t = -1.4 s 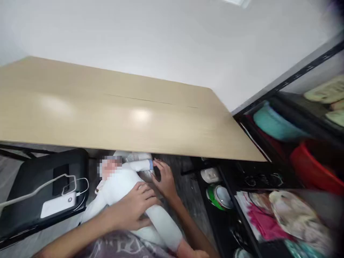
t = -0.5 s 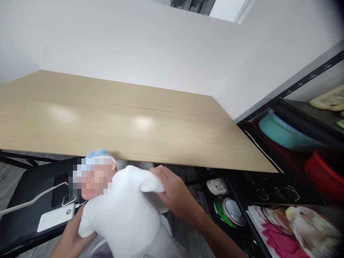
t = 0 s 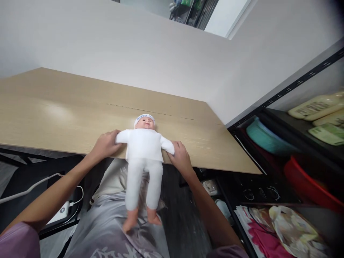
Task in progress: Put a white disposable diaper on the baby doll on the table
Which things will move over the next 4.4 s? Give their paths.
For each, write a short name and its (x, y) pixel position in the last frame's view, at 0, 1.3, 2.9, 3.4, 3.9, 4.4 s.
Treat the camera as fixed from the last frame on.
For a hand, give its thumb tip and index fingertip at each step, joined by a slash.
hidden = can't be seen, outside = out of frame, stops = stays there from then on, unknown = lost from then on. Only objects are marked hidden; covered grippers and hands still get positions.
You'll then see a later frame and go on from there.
baby doll in white outfit: (145, 152) (141, 117) stops
white disposable diaper: hidden hidden (150, 214) (146, 213) (144, 206) (136, 189)
left hand: (121, 143)/(121, 134) (125, 114)/(121, 105) unknown
right hand: (169, 149)/(169, 144) (157, 119)/(160, 112) (155, 204)/(151, 201) (159, 219)/(155, 218) (158, 199)/(158, 186) (133, 182)/(136, 163)

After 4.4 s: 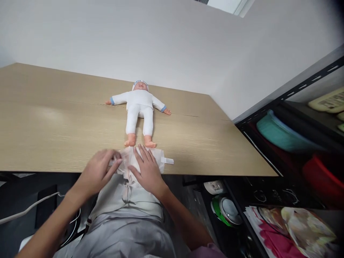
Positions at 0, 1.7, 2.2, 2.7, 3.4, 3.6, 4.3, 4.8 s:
baby doll in white outfit: (140, 105) (138, 92) (140, 93) (143, 103) (141, 105) (140, 104) (139, 113) (139, 113)
white disposable diaper: (132, 176) hidden hidden (141, 130) (141, 130) (141, 130) (144, 118) (142, 110)
left hand: (122, 159)/(122, 160) (157, 105)/(158, 96) (157, 109)/(159, 102) (139, 125)/(139, 117) (122, 129)/(133, 129) (125, 130)/(133, 129) (136, 111)/(133, 116) (139, 93)/(136, 101)

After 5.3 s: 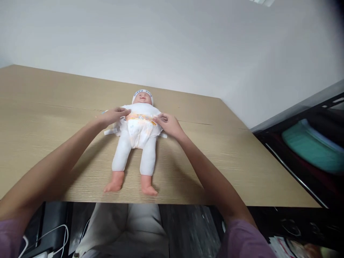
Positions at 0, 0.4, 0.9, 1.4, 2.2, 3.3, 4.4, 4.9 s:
white disposable diaper: (140, 130) (139, 138) (139, 139) (138, 139) (136, 132) (138, 136) (138, 133) (138, 132)
left hand: (133, 111)/(127, 118) (157, 123)/(155, 121) (158, 134)/(156, 123) (154, 134)/(156, 118) (118, 115)/(115, 117) (131, 110)/(128, 113) (133, 147)/(126, 145) (135, 145)/(125, 148)

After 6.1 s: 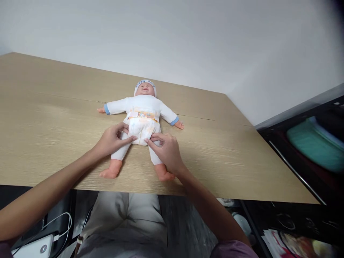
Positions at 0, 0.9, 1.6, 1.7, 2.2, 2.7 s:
baby doll in white outfit: (143, 112) (143, 112) (143, 112) (143, 112) (144, 112) (166, 223)
white disposable diaper: (142, 128) (142, 129) (144, 127) (144, 127) (144, 129) (195, 245)
left hand: (137, 138)/(130, 133) (136, 133)/(136, 132) (127, 123)/(126, 122) (126, 116)/(124, 112) (130, 111)/(125, 107) (121, 240)/(119, 212)
right hand: (146, 136)/(149, 140) (145, 140)/(150, 143) (164, 132)/(163, 129) (166, 122)/(168, 117) (161, 114)/(163, 113) (186, 172)/(176, 156)

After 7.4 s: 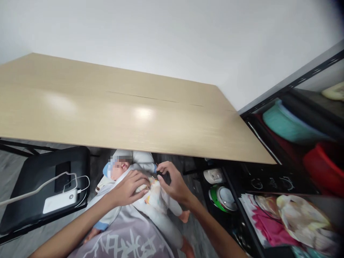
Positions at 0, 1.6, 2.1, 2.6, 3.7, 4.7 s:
baby doll in white outfit: (137, 192) (136, 180) (128, 185) (127, 192) (132, 194) (143, 115)
white disposable diaper: (153, 195) hidden hidden (139, 156) stops
left hand: (148, 191)/(150, 188) (166, 199)/(168, 186) (157, 214)/(166, 201) (156, 228)/(164, 214) (100, 192)/(95, 176) (127, 110)/(118, 107)

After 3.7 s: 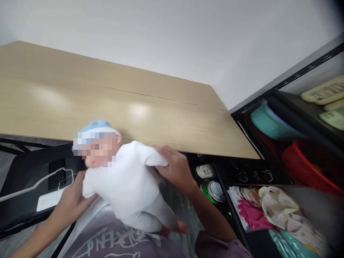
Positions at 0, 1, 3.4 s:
baby doll in white outfit: (132, 188) (141, 112) (141, 88)
white disposable diaper: (137, 152) (137, 152) (143, 173)
left hand: (99, 188)/(93, 173) (125, 106)/(115, 103) unknown
right hand: (153, 159)/(149, 148) (158, 111)/(162, 110) (145, 165)/(145, 166)

